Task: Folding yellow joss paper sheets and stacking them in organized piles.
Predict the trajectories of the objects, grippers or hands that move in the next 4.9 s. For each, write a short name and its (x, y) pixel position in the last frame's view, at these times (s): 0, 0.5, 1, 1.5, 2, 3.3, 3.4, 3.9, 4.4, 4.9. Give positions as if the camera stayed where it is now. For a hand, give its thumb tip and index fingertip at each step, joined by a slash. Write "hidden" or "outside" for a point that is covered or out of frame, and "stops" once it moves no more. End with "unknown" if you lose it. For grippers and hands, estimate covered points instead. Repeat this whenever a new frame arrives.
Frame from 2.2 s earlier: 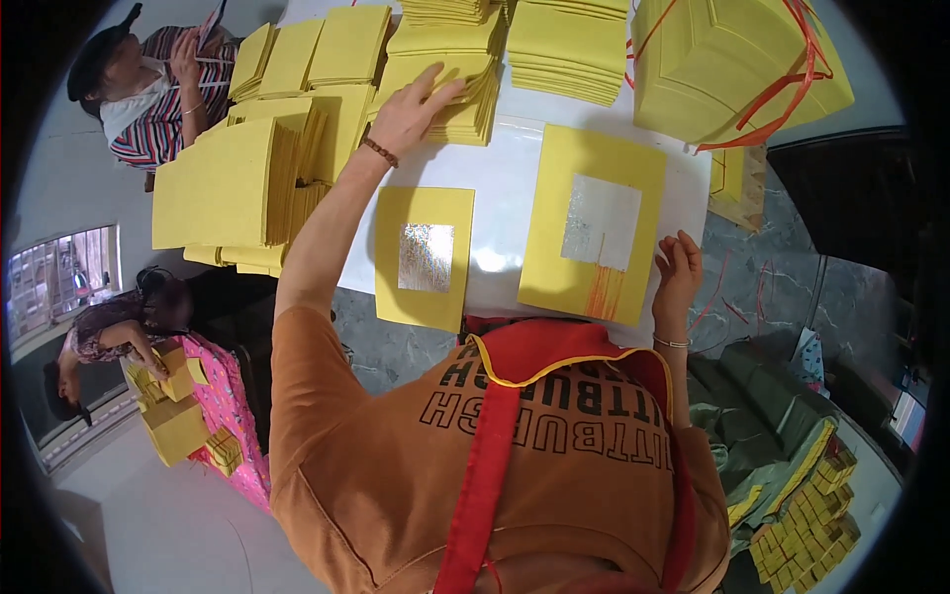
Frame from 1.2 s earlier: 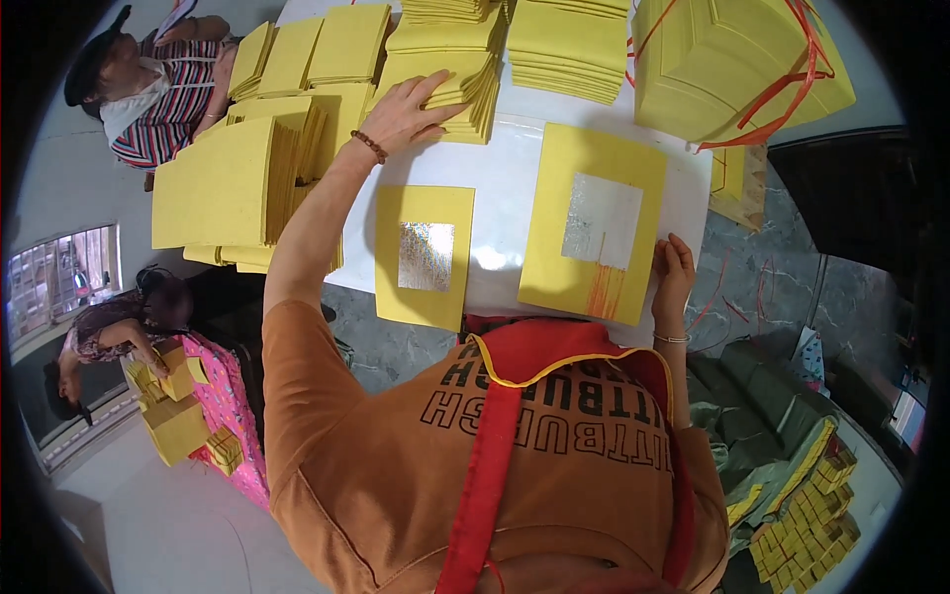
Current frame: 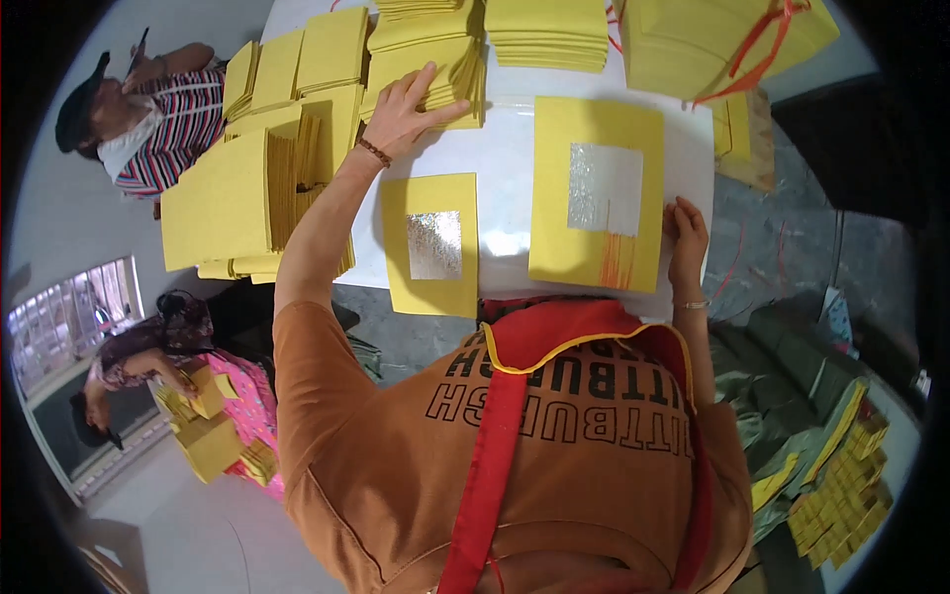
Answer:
left hand: (424, 111)/(466, 103) (421, 113)/(444, 111) (442, 123)/(443, 116) (446, 125)/(448, 117) (439, 119)/(431, 68) (551, 206)/(529, 161) (570, 251)/(573, 202) (578, 267)/(584, 249) (573, 241)/(570, 238) (571, 238)/(570, 240)
right hand: (677, 209)/(674, 198) (673, 207)/(669, 197) (672, 209)/(670, 197) (673, 207)/(670, 197) (680, 199)/(676, 188) (672, 199)/(665, 172) (648, 214)/(640, 191) (654, 195)/(628, 193) stops

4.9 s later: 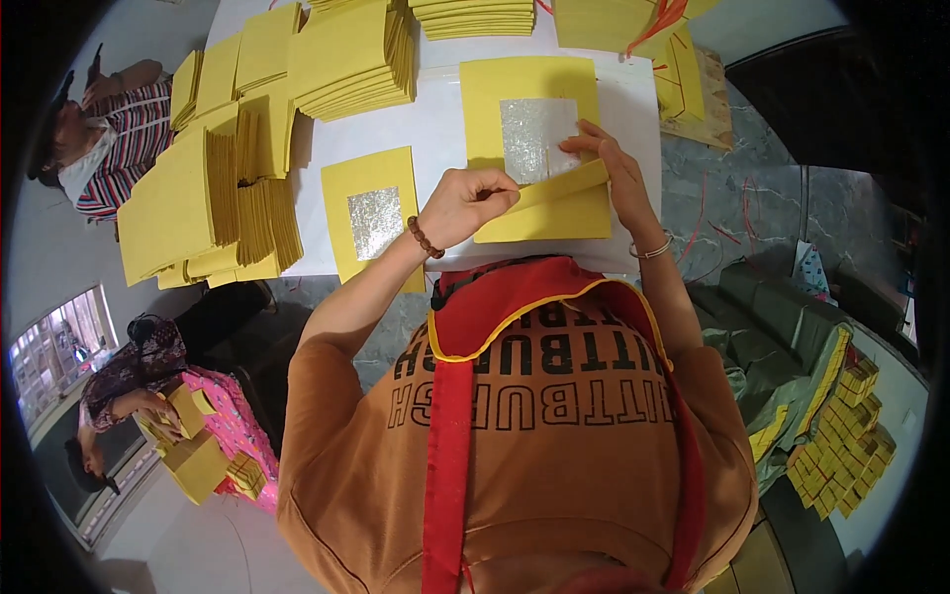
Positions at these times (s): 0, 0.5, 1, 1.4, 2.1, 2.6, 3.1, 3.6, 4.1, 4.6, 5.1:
left hand: (511, 196)/(511, 199) (512, 198)/(525, 185) (518, 245)/(537, 201) (517, 241)/(534, 204) (478, 177)/(506, 156) (486, 179)/(487, 165) (483, 141)/(476, 143) (499, 130)/(488, 87) (540, 160)/(534, 106) (520, 189)/(530, 147) (510, 182)/(531, 146)
right hand: (602, 142)/(568, 148) (592, 169)/(572, 145) (583, 167)/(569, 150) (587, 166)/(569, 150) (583, 180)/(576, 154) (575, 192)/(569, 170) (574, 151)/(581, 124) (572, 151)/(581, 125) (547, 169)/(551, 125) (536, 175)/(545, 131) (548, 146)/(555, 103)

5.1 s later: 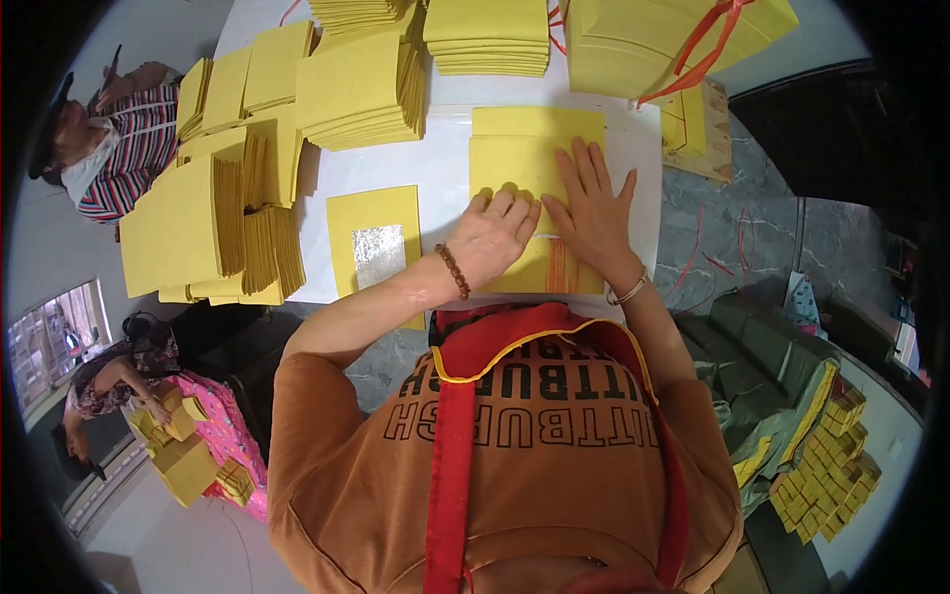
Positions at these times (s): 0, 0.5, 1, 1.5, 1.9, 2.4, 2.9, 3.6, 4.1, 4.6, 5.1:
yellow joss paper sheet with silver foil: (537, 181) (502, 128) (472, 181) (480, 145) (482, 105) stops
left hand: (512, 233)/(534, 198) (475, 167)/(482, 150) (455, 194)/(476, 185) (456, 155)/(472, 143) (471, 134)/(488, 105) (495, 139)/(502, 113) (498, 133)/(507, 112) (511, 141)/(517, 129) (504, 151)/(508, 133) (505, 182)/(512, 165) (476, 145)/(497, 116)
right hand: (550, 197)/(560, 153) (607, 194)/(614, 172) (572, 204)/(582, 174) (609, 218)/(614, 192) (607, 219)/(613, 193) (607, 219)/(612, 195) (604, 221)/(612, 192) (604, 219)/(614, 193) (603, 222)/(615, 192) (606, 233)/(617, 202) unknown

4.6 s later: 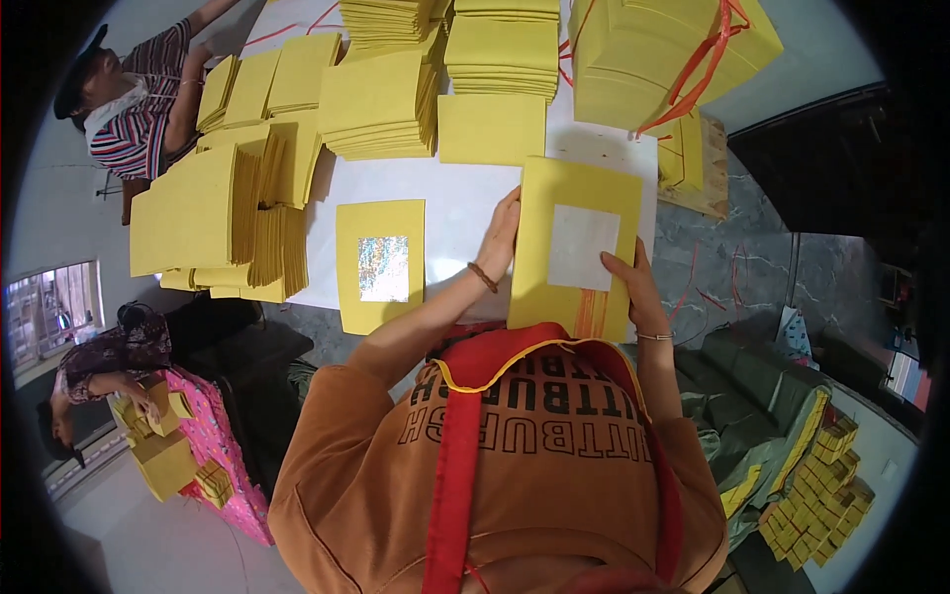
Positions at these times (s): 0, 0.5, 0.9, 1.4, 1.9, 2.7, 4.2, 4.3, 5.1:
yellow joss paper sheet with silver foil: (576, 248) (576, 248) (576, 248) (575, 247) (566, 254) (545, 245) stops
stack of unfolded yellow joss paper: (576, 251) (576, 251) (576, 251) (575, 249) (566, 257) (544, 250) stops
left hand: (512, 203)/(519, 188) (486, 167)/(508, 141) (491, 168)/(507, 141) (517, 202)/(522, 185) (509, 209)/(516, 196) (443, 210)/(466, 204) (504, 283)/(503, 285) (504, 282)/(503, 285) (499, 273)/(503, 279)

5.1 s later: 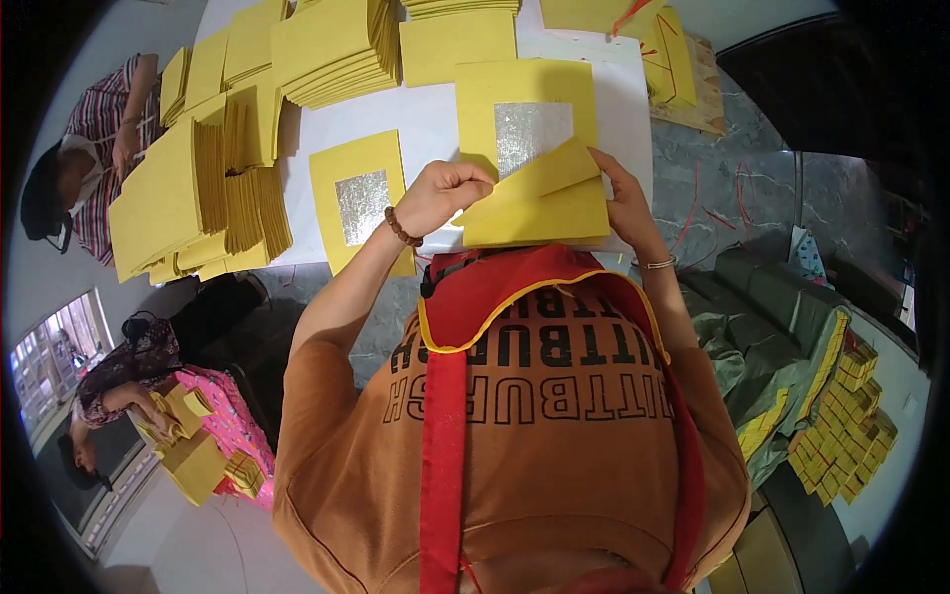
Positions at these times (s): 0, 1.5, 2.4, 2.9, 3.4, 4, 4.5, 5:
yellow joss paper sheet with silver foil: (528, 151) (529, 145) (534, 164) (533, 136) (529, 130) (530, 129) (532, 128) (483, 8)
left hand: (484, 188)/(490, 195) (504, 224)/(517, 203) (483, 213)/(498, 190) (486, 142)/(482, 143) (480, 132)/(469, 126) (542, 164)/(545, 109) (528, 189)/(546, 142) (437, 49)/(465, 7)
right hand: (577, 194)/(575, 151) (584, 175)/(576, 160) (578, 211)/(571, 190) (576, 153)/(583, 122) (575, 147)/(586, 118) (544, 163)/(553, 115) (542, 169)/(552, 120) (634, 153)/(638, 129)

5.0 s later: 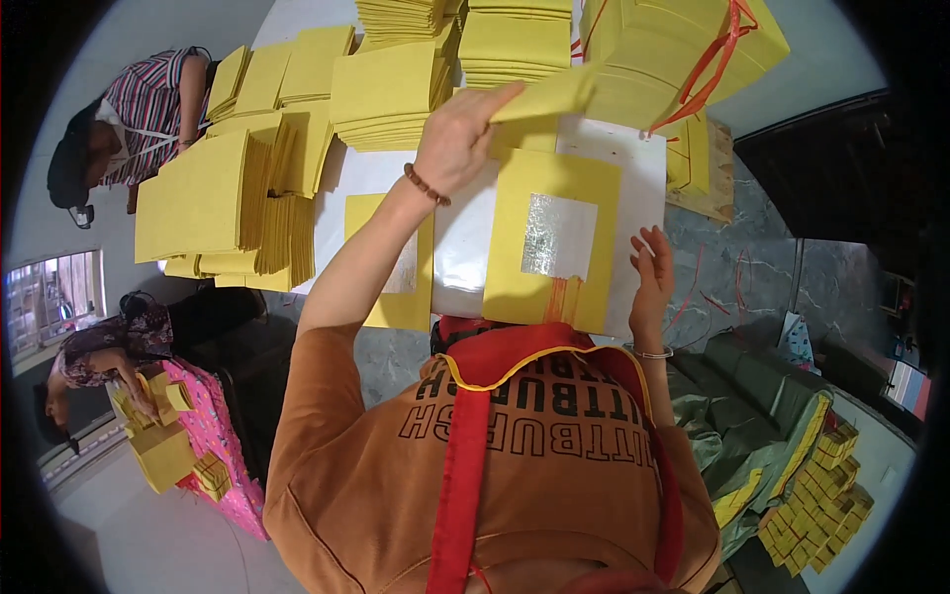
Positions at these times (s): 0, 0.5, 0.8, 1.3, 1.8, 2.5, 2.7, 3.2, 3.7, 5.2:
yellow joss paper sheet with silver foil: (537, 98) (505, 122) stops
left hand: (489, 128)/(522, 95) (496, 151)/(521, 125) (495, 152)/(516, 122) (494, 153)/(522, 119) (488, 128)/(497, 118) (476, 214)/(498, 208) (472, 213)/(491, 206) (514, 310)/(537, 290) (514, 273)/(514, 271) (501, 267)/(516, 248)
right hand: (644, 249)/(651, 226) (617, 254)/(616, 238) (617, 255)/(614, 241) (615, 252)/(610, 239) (631, 248)/(625, 234) (622, 229)/(607, 214) (618, 235)/(611, 216) (596, 257)/(586, 250) (631, 243)/(593, 236) (597, 278)/(589, 264)

